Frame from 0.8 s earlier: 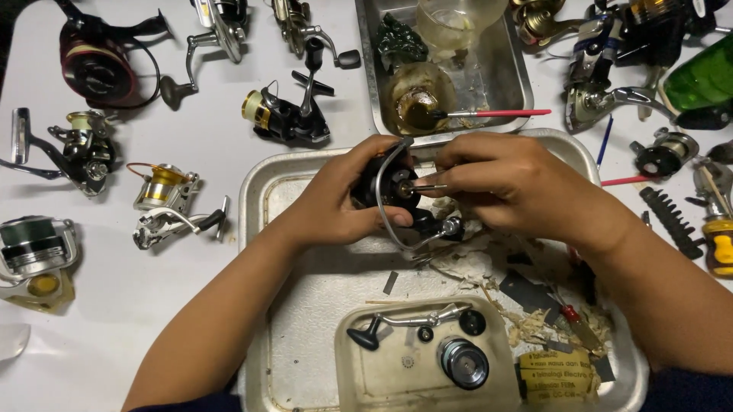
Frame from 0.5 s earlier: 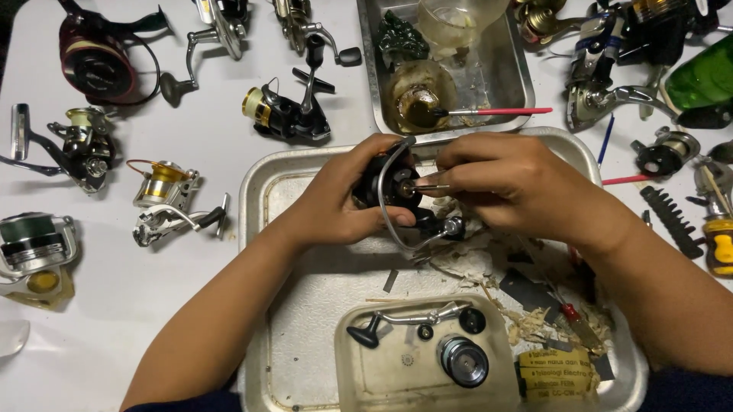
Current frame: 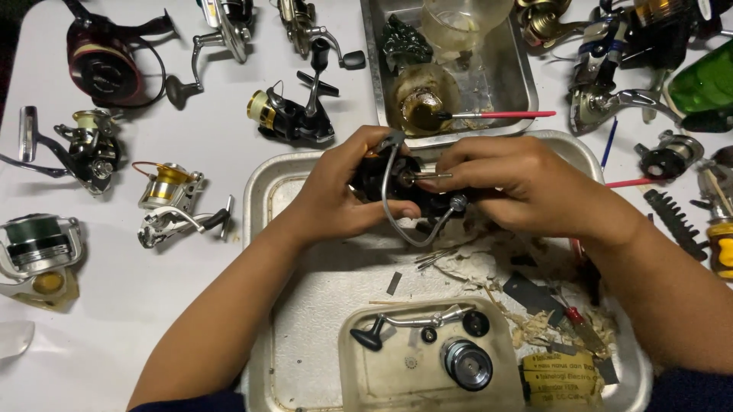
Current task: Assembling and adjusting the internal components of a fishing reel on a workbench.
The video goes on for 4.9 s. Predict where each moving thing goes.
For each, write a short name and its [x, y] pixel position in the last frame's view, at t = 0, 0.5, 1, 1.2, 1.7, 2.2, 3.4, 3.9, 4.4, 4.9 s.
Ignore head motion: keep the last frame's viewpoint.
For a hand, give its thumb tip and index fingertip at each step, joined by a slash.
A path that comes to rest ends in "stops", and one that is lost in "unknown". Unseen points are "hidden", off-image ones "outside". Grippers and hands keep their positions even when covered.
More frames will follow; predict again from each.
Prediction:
black spinning reel with silver bail: [397, 187] [398, 189] [403, 206] [402, 206] [401, 189] [401, 197] [401, 203] [401, 190] [403, 206] [399, 198]
small metal wrench: [435, 176] [441, 179] [442, 208] [442, 207] [444, 179] [444, 188] [441, 201] [441, 181] [444, 204] [444, 197]
left hand: [414, 218]/[402, 148] [410, 215]/[409, 157] [414, 235]/[436, 165] [415, 236]/[438, 164] [420, 217]/[423, 146] [418, 223]/[429, 148] [417, 229]/[437, 162] [418, 222]/[416, 145] [419, 236]/[440, 156] [419, 234]/[430, 155]
right hand: [485, 186]/[431, 184] [468, 187]/[444, 181] [467, 197]/[435, 200] [469, 198]/[434, 202] [460, 185]/[443, 183] [463, 193]/[437, 182] [466, 193]/[432, 197] [470, 189]/[436, 187] [473, 193]/[438, 199] [464, 203]/[430, 189]

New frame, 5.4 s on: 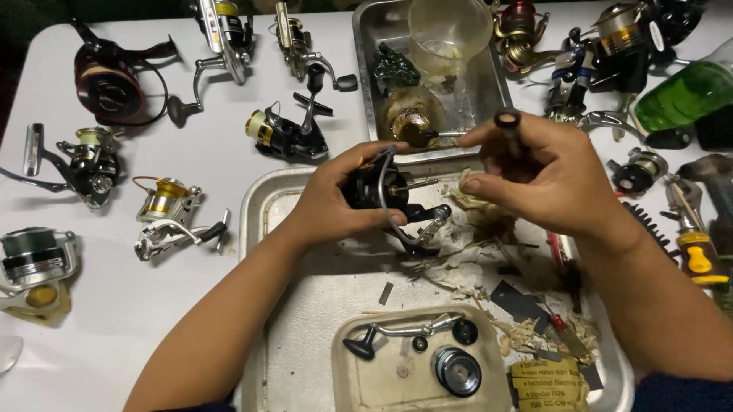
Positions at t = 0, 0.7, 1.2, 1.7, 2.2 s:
black spinning reel with silver bail: [384, 195] [403, 207] stops
left hand: [404, 220]/[405, 149] [425, 247]/[423, 167] [427, 238]/[425, 157] stops
right hand: [466, 191]/[464, 153] [427, 213]/[430, 204] [429, 214]/[436, 210] [428, 209]/[431, 206] [439, 208]/[429, 191]

